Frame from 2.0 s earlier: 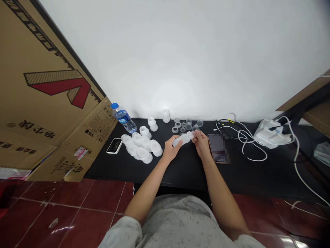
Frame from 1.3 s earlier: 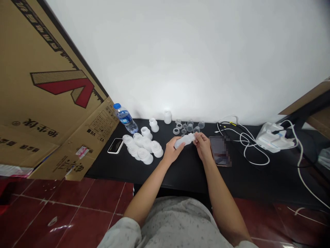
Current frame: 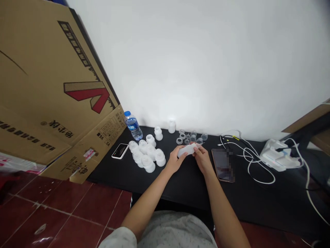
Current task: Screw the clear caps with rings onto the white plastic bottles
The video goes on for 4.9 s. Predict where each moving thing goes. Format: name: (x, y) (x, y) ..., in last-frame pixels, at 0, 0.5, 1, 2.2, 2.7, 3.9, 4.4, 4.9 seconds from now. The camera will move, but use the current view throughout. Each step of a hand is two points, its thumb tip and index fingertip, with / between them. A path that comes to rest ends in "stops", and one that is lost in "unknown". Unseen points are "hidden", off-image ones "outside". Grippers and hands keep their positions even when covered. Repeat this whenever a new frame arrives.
white plastic bottle: (187, 150) (186, 152) (189, 157) (192, 152) (196, 149) (181, 148) (185, 152) (185, 151)
clear dome cap: (200, 141) (200, 141) (200, 141) (200, 141) (200, 141) (194, 148) (201, 145) (195, 146)
left hand: (186, 152)/(186, 147) (190, 156)/(187, 150) (192, 161)/(191, 157) (187, 155)/(185, 157) (189, 158)/(188, 158) (183, 150)/(180, 143) (187, 154)/(185, 147) (186, 154)/(184, 148)
right hand: (194, 147)/(191, 143) (194, 146)/(191, 145) (191, 149)/(190, 150) (197, 144)/(193, 146) (203, 143)/(204, 145) (192, 147)/(194, 144) (207, 143)/(207, 145) (201, 144)/(198, 145)

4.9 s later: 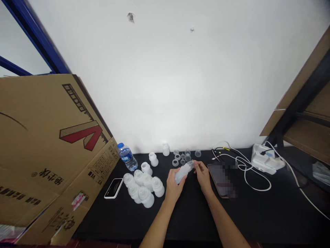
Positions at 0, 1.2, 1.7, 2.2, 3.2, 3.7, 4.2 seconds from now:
white plastic bottle: (182, 173) (186, 171) (195, 171) (180, 170) (156, 174) stops
clear dome cap: (190, 165) (192, 160) (201, 159) (193, 169) (155, 171) stops
left hand: (183, 176)/(180, 169) (187, 178)/(184, 168) (193, 186)/(190, 181) (193, 186)/(194, 183) unknown
right hand: (195, 162)/(192, 163) (189, 166)/(186, 166) (200, 162)/(193, 166) (185, 172)/(186, 164) (166, 177)/(162, 173) (171, 172)/(170, 169) (171, 173)/(170, 173)

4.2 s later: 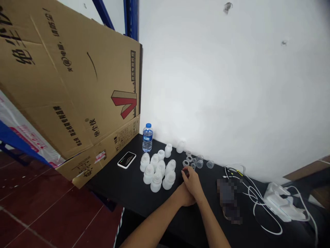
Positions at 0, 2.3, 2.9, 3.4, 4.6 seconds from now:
clear silicone nipple: hidden (190, 172) (197, 165) (194, 166) (192, 168)
right hand: (182, 171)/(181, 171) (187, 172)/(188, 170) (197, 165)/(195, 163) (196, 170)/(194, 163) (195, 168)/(192, 164)

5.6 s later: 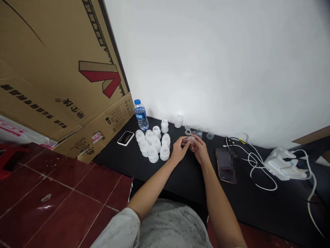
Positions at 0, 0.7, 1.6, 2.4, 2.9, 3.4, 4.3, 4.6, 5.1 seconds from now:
white plastic bottle: (178, 121) (178, 121) (179, 122) (199, 143) (191, 154) (191, 153) (194, 152) (197, 148) (192, 143)
translucent screw ring: (189, 140) (186, 142) (180, 139) (179, 136) (183, 139) (187, 141) (196, 141) (202, 139) (201, 139)
clear silicone nipple: (191, 139) (188, 141) (180, 137) (178, 134) (183, 136) (186, 139) (197, 138) (206, 136) (205, 137)
left hand: (190, 142)/(189, 138) (185, 140)/(187, 140) (176, 135)/(181, 138) (178, 136)/(180, 133) (185, 137)/(185, 134) (189, 141)/(188, 140) (192, 145)/(190, 142) (200, 157)/(192, 154) (188, 145)/(188, 149)
right hand: (193, 139)/(191, 135) (189, 141)/(189, 140) (182, 128)/(181, 117) (207, 136)/(205, 136) (186, 146)/(184, 144) (185, 147)/(186, 145) (199, 138)/(193, 137) (209, 136)/(202, 135) (207, 138)/(202, 133)

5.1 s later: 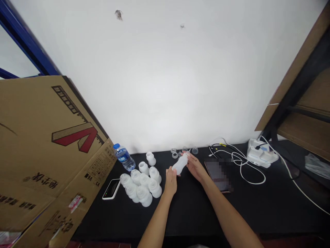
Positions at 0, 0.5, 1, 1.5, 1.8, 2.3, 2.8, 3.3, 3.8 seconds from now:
right hand: (188, 156)/(183, 152) (187, 158)/(183, 153) (188, 157)/(185, 153) (186, 160)/(182, 155) (187, 157)/(186, 155) (186, 163)/(182, 155) (188, 156)/(187, 153) stops

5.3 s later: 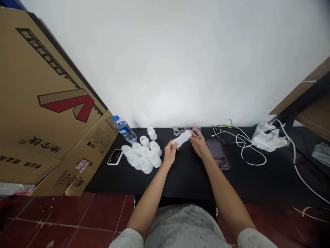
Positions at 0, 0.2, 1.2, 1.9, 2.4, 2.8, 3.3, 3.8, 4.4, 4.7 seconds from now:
left hand: (176, 142)/(179, 143) (177, 142)/(178, 143) (178, 142)/(177, 139) (177, 142)/(179, 141) (181, 144)/(181, 145) stops
right hand: (189, 137)/(192, 127) (189, 137)/(192, 127) (192, 134)/(192, 127) (191, 135)/(192, 127) (188, 136)/(187, 130) (187, 136)/(188, 132) (187, 135)/(187, 131) (188, 136)/(186, 132) (187, 136)/(186, 133) (187, 136)/(183, 133)

